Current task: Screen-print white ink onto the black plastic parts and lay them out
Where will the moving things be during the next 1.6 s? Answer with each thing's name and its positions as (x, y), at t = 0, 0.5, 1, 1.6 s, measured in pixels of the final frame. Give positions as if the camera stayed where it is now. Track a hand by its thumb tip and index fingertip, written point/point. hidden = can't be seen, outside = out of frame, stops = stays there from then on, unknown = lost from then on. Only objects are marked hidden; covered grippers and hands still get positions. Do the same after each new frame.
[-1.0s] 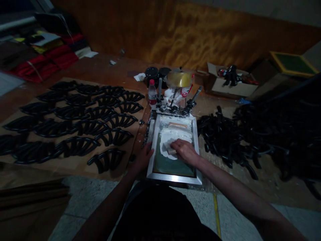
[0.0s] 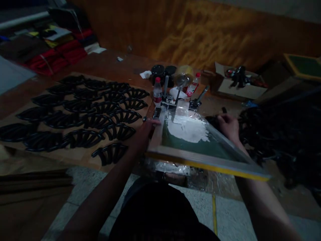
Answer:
aluminium screen-printing frame: (193, 141) (218, 120) (218, 120) hidden
black plastic handle part: hidden (159, 143) (123, 149) (90, 154)
black plastic handle part: (224, 114) (171, 146) (174, 148) (174, 148)
left hand: (150, 120)/(159, 125) (162, 144)/(167, 148) unknown
right hand: (213, 114)/(212, 113) (170, 145)/(170, 143) (123, 159)/(124, 159) (121, 156)/(119, 156)

